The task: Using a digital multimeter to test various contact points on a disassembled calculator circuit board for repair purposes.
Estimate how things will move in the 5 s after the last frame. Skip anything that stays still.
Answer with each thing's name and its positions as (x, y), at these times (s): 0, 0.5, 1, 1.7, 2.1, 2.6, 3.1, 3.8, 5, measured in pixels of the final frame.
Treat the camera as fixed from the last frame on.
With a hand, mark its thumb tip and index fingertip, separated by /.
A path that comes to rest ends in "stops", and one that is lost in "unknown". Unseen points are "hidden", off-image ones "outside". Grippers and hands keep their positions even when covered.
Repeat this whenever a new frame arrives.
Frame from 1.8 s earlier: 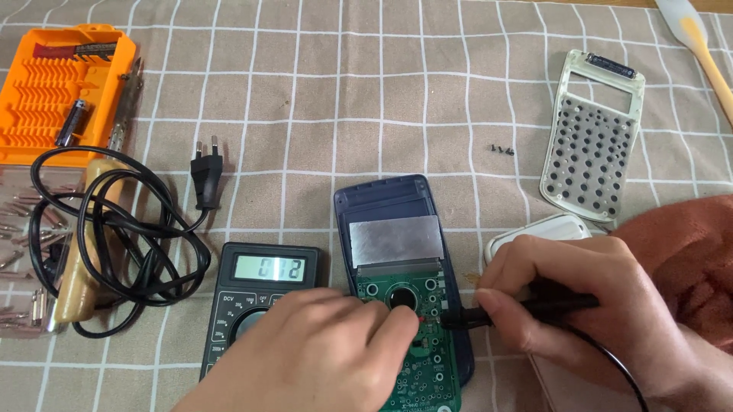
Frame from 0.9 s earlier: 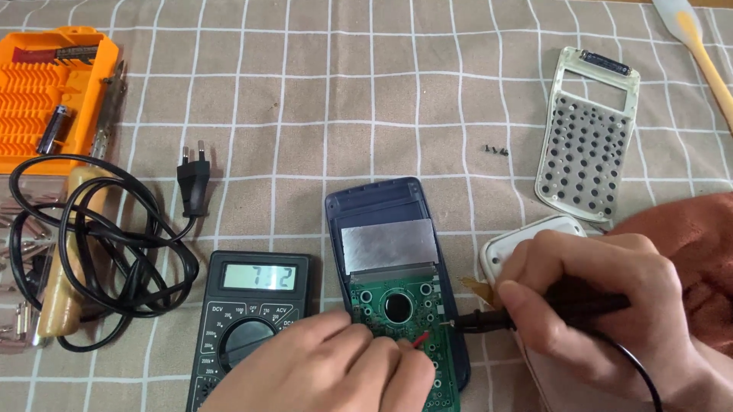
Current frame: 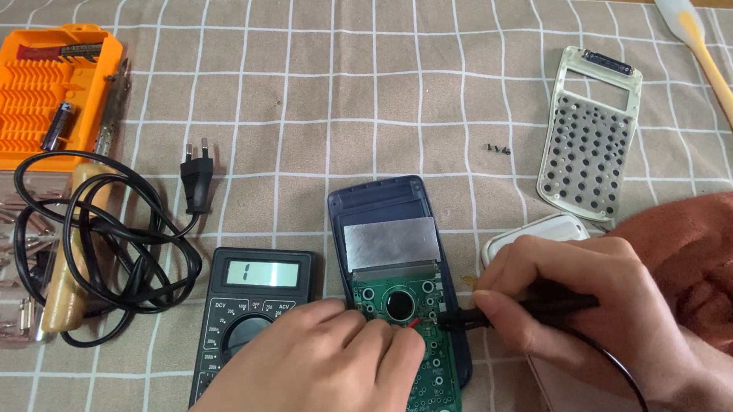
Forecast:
red multimeter probe: (412, 324) (413, 323) (410, 313) (415, 319) (414, 316) (416, 312) stops
left hand: (392, 344)/(378, 368) (384, 344)/(376, 372) (389, 341)/(378, 361) (393, 338)/(383, 358) (386, 333)/(378, 362) (391, 338)/(381, 360) (382, 334)/(381, 359) (396, 319)/(385, 346) (391, 323)/(383, 356)
right hand: (481, 305)/(498, 318) (472, 304)/(498, 331) (487, 295)/(517, 316) (479, 304)/(498, 316) (478, 300)/(500, 316) (486, 288)/(511, 315) (480, 298)/(501, 266) (484, 287)/(516, 319) (484, 297)/(505, 260)

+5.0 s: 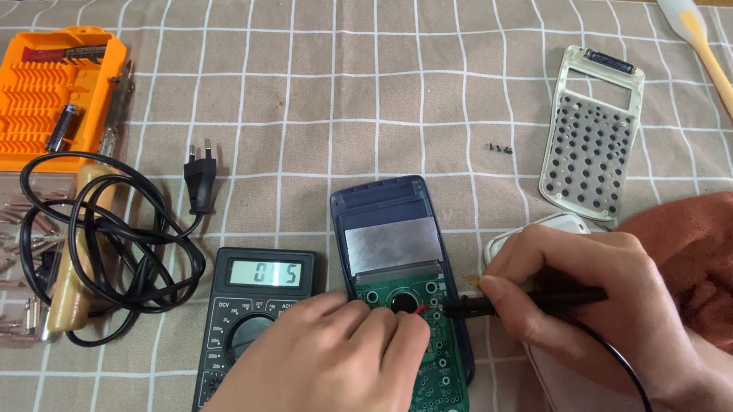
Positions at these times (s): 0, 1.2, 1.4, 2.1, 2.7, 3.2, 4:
black multimeter probe: (527, 302) (523, 301) (523, 301) (529, 304) (531, 306) (528, 305) (522, 360)
left hand: (394, 322)/(386, 355) (389, 323)/(385, 353) (391, 323)/(386, 350) (391, 319)/(386, 351) (395, 322)/(387, 353) (393, 331)/(385, 360) (452, 391)/(415, 382)
right hand: (487, 296)/(508, 259) (486, 301)/(508, 246) (485, 303)/(501, 256) (486, 285)/(517, 304) (489, 289)/(516, 295) (484, 287)/(518, 302) (490, 344)/(524, 367)

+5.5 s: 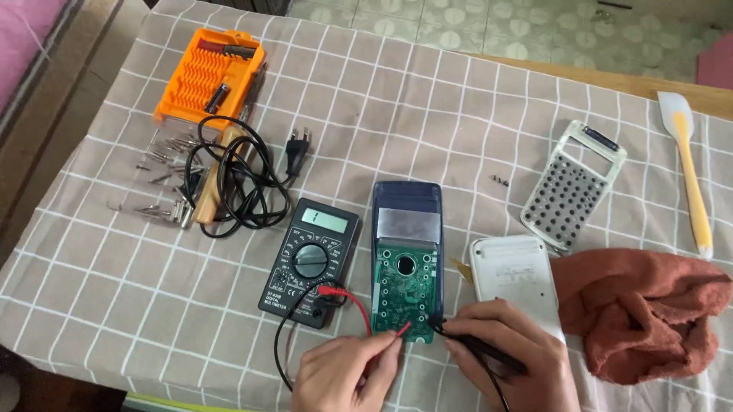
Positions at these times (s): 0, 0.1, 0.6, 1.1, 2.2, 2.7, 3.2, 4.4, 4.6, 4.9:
red multimeter probe: (387, 343) (389, 341) (409, 350) (414, 351) (399, 352) (402, 347) stops
black multimeter probe: (478, 346) (477, 345) (460, 338) (461, 355) (494, 341) (488, 352) (494, 357) (487, 353) stops
left hand: (402, 337)/(393, 335) (403, 336)/(395, 339) (409, 339)/(403, 345) (413, 343)/(408, 350) (411, 347)/(400, 353) (412, 342)/(401, 353) (411, 334)/(405, 340) stops
right hand: (446, 342)/(443, 330) (444, 342)/(443, 332) (453, 338)/(429, 330) (430, 356)/(444, 348) (475, 339)/(465, 328) (462, 345)/(452, 345) (470, 350)/(467, 337) (459, 347)/(457, 336) stops

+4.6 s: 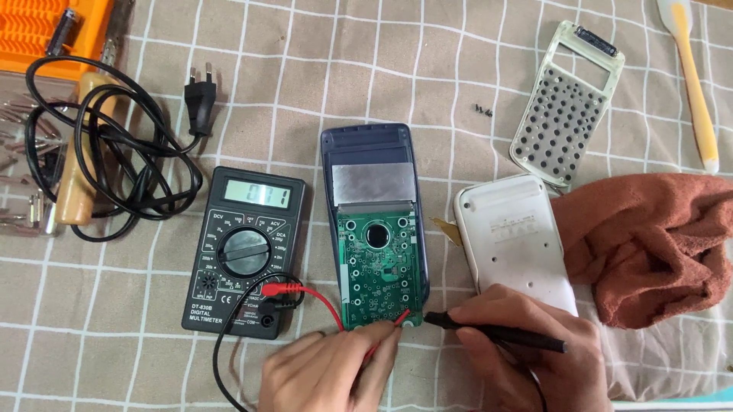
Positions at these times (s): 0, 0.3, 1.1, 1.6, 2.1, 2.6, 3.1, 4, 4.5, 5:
left hand: (395, 326)/(389, 332) (393, 323)/(386, 336) (391, 321)/(388, 333) (391, 321)/(387, 333) (384, 322)/(383, 328) (381, 322)/(384, 330) (385, 318)/(384, 330) (384, 319)/(384, 331) (384, 320)/(385, 331) (379, 326)/(384, 330)

